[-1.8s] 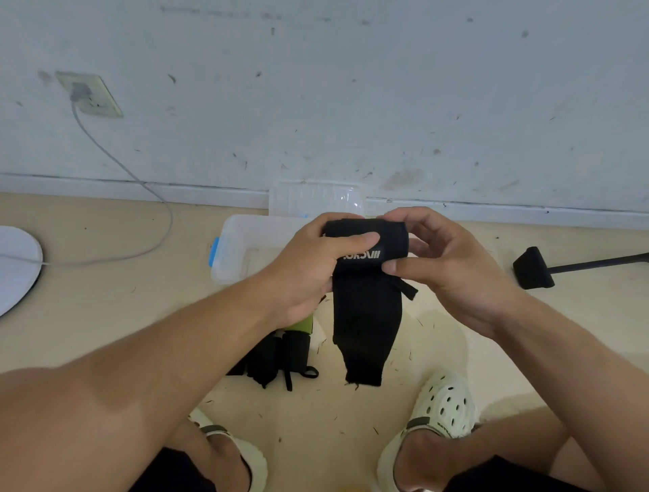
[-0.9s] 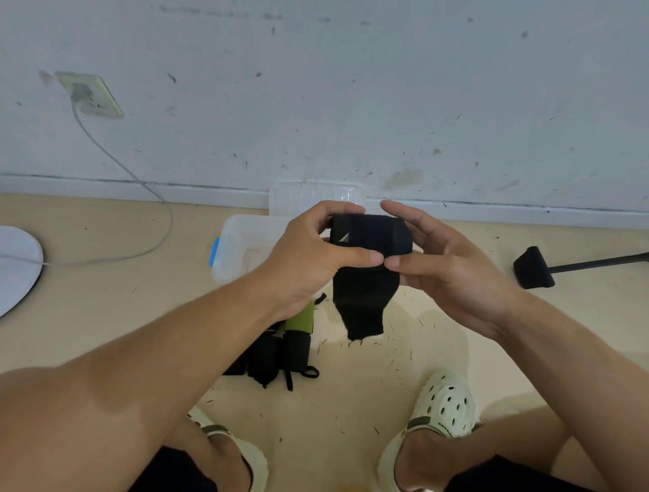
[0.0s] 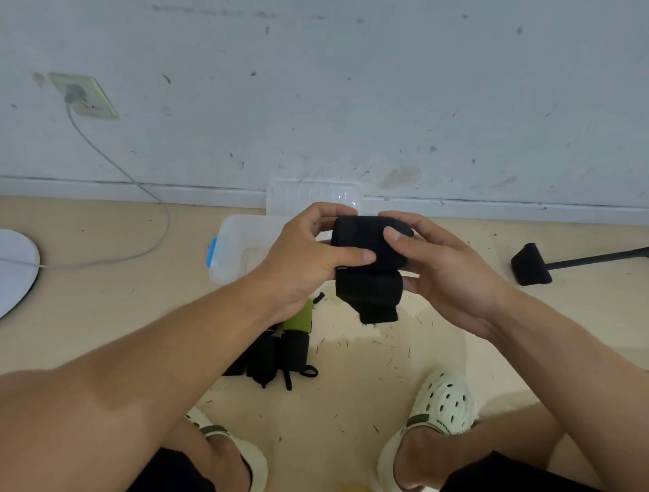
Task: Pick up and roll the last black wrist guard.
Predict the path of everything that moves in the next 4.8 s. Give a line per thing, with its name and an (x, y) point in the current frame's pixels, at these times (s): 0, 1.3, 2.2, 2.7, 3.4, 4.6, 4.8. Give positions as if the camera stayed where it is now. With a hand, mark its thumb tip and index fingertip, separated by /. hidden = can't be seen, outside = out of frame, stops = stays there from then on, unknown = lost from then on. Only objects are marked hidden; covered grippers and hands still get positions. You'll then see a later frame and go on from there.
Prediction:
black wrist guard with white logo: (369, 246) (378, 249) (377, 245) (383, 244) (357, 262) (333, 306) (330, 332)
left hand: (370, 259)/(358, 217) (368, 271)/(364, 218) (362, 258)/(364, 220) (372, 234)/(369, 229) (342, 226)/(338, 244) (281, 306)/(270, 295) (260, 331)/(248, 307)
right hand: (389, 236)/(375, 221) (392, 235)/(378, 222) (393, 236)/(380, 218) (391, 259)/(392, 218) (340, 286)/(369, 223) (331, 297)/(339, 295) (325, 324)/(334, 325)

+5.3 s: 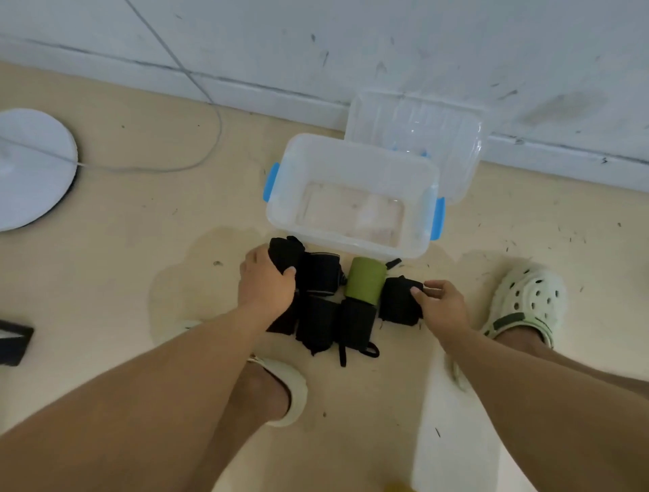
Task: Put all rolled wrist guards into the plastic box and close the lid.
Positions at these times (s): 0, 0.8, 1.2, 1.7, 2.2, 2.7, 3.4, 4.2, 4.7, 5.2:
black wrist guard with white logo: (402, 301) (394, 301) (394, 301) (394, 301) (394, 301) (394, 301) (415, 298) (437, 296) (384, 189) (356, 214)
rolled black wrist guard: (286, 254) (267, 259) (279, 229) (333, 188) (318, 197) stops
left hand: (291, 267)/(266, 244) (283, 271)/(254, 262) (298, 254)/(261, 225) (339, 231)/(286, 174) (334, 237)/(272, 178) (334, 235)/(271, 179) (316, 291)/(289, 271) (364, 286)/(362, 270) (349, 247)/(286, 184) (349, 239)/(284, 179)
right hand: (415, 287)/(426, 286) (328, 275)/(328, 267) (288, 228)/(281, 229) (327, 179)/(336, 186) (323, 196)/(333, 202) (332, 200)/(332, 200) (368, 266)/(363, 262) (420, 296)/(441, 293) (368, 195)/(392, 177) (342, 204)/(368, 216)

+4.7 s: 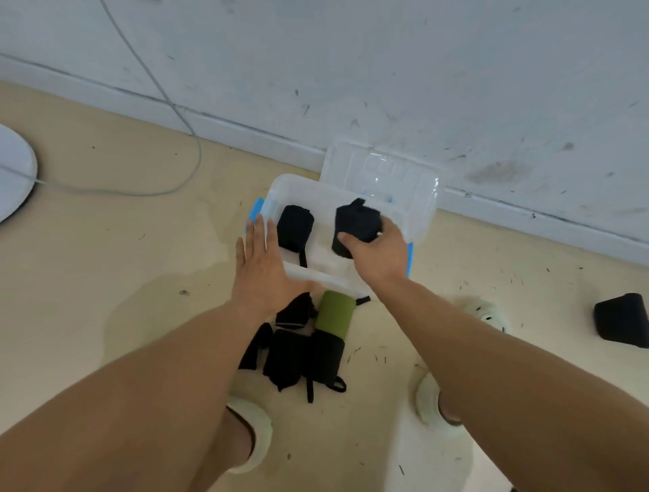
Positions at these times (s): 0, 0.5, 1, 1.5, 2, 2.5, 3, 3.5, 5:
black wrist guard with white logo: (357, 229) (329, 250) (324, 239) stops
rolled green wrist guard: (335, 313) (335, 313) (335, 313) (335, 313) (335, 309) (426, 319) (365, 237) (358, 245) (357, 244)
rolled black wrist guard with loop: (324, 356) (324, 356) (324, 356) (324, 356) (324, 356) (324, 356) (324, 356) (324, 356) (342, 359)
left hand: (322, 281)/(265, 218) (322, 273)/(263, 213) (321, 276)/(266, 213) (312, 275)/(265, 244) (317, 315)/(307, 292) (339, 297)/(342, 288) (312, 302)/(288, 251) (310, 302)/(288, 252) (321, 347)/(314, 334)
right hand: (342, 234)/(364, 219) (315, 239)/(338, 252) (328, 220)/(344, 228) (337, 316)/(352, 310) (326, 309)/(334, 315) (409, 316)/(435, 317) (355, 237)/(374, 234) (350, 245)/(361, 254) (340, 383)/(350, 352)

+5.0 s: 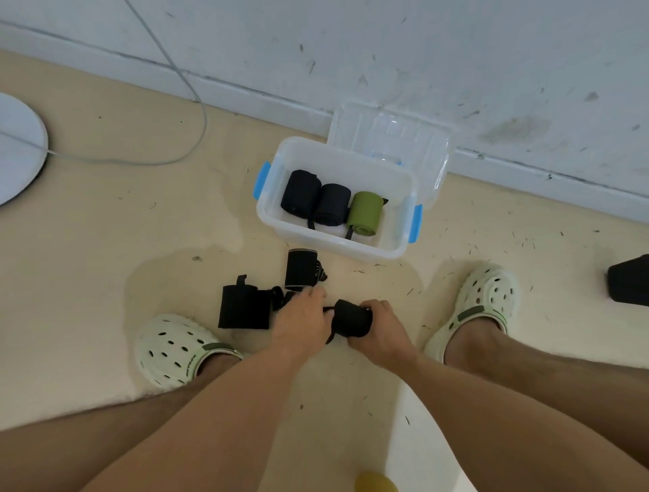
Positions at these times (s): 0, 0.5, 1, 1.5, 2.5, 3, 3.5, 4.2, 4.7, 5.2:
rolled black wrist guard with loop: (351, 319) (325, 255) (327, 214) (291, 208) (294, 217) stops
rolled black wrist guard with light trim: (302, 269) (302, 269) (302, 269) (302, 269) (302, 269) (302, 263) (323, 281) (358, 210) (333, 230) (339, 231)
left hand: (330, 307)/(323, 295) (288, 244)/(305, 257) (308, 216)/(312, 220) (286, 254)/(255, 199) (289, 270)/(257, 236) (303, 282)/(290, 261) (301, 282)/(297, 262) (318, 238)/(313, 222) (317, 280)/(298, 221) (308, 279)/(298, 223)
right hand: (349, 341)/(358, 313) (320, 278)/(343, 233) (315, 219)/(329, 206) (297, 225)/(301, 204) (332, 211)/(326, 208) (311, 269)/(323, 262) (315, 291)/(332, 276) (358, 227)/(364, 198) (348, 237)/(337, 230) (365, 221)/(355, 223)

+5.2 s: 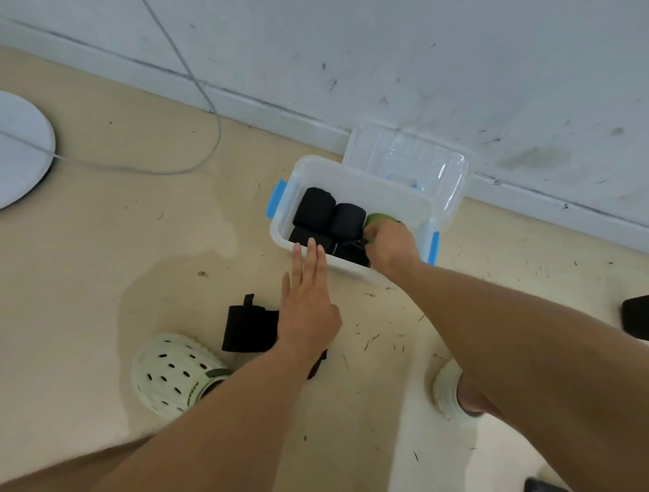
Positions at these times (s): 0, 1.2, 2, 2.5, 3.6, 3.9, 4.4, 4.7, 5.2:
rolled black wrist guard: (318, 363) (335, 346) (356, 220) (336, 222) stops
rolled black wrist guard with tab: (249, 329) (249, 329) (249, 329) (249, 329) (314, 332) (334, 331) (401, 240) (378, 230) (372, 239)
left hand: (320, 303)/(314, 245) (311, 364)/(312, 349) (308, 298)/(291, 240) (306, 296)/(291, 241) (322, 343)/(294, 323) (304, 336)/(309, 323) (332, 284)/(321, 239) (342, 308)/(320, 245) (335, 304)/(320, 245)
right hand: (380, 245)/(370, 246) (327, 352)/(343, 344) (339, 215)/(355, 226) (324, 211)/(349, 230) (308, 332)/(316, 331) (321, 335)/(344, 313) (380, 240)/(407, 224) (365, 222)/(385, 229) (373, 216)/(385, 240)

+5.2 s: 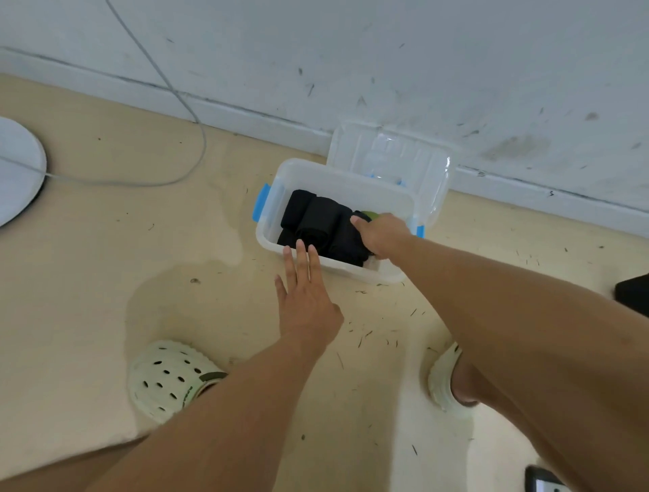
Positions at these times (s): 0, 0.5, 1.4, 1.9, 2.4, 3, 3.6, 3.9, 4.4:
rolled black wrist guard with tab: (351, 236) (368, 227) (368, 227) hidden hidden hidden hidden hidden hidden
clear plastic box with blue latches: (338, 221) (338, 221) (338, 221) (338, 221) (338, 221) (364, 226) (390, 204) (398, 188) (400, 188)
clear plastic lid with blue handle: (390, 170) (390, 170) (368, 146) (366, 200) (360, 221) (362, 221) (387, 199) (394, 182) (396, 181)
left hand: (323, 303)/(305, 246) (377, 245)/(352, 199) (294, 186)/(269, 192) (307, 198)/(288, 199) (296, 214)/(268, 200) (314, 217)/(288, 208) (344, 202)/(319, 183) (363, 189)/(321, 159) (361, 185)/(316, 158)
right hand: (356, 215)/(370, 237) (430, 179)/(447, 168) (435, 157)/(439, 159) (440, 240)/(432, 229) (436, 224)/(443, 216) (424, 236)/(427, 243) (457, 219)/(454, 223) (461, 207)/(457, 208) (451, 205)/(461, 206)

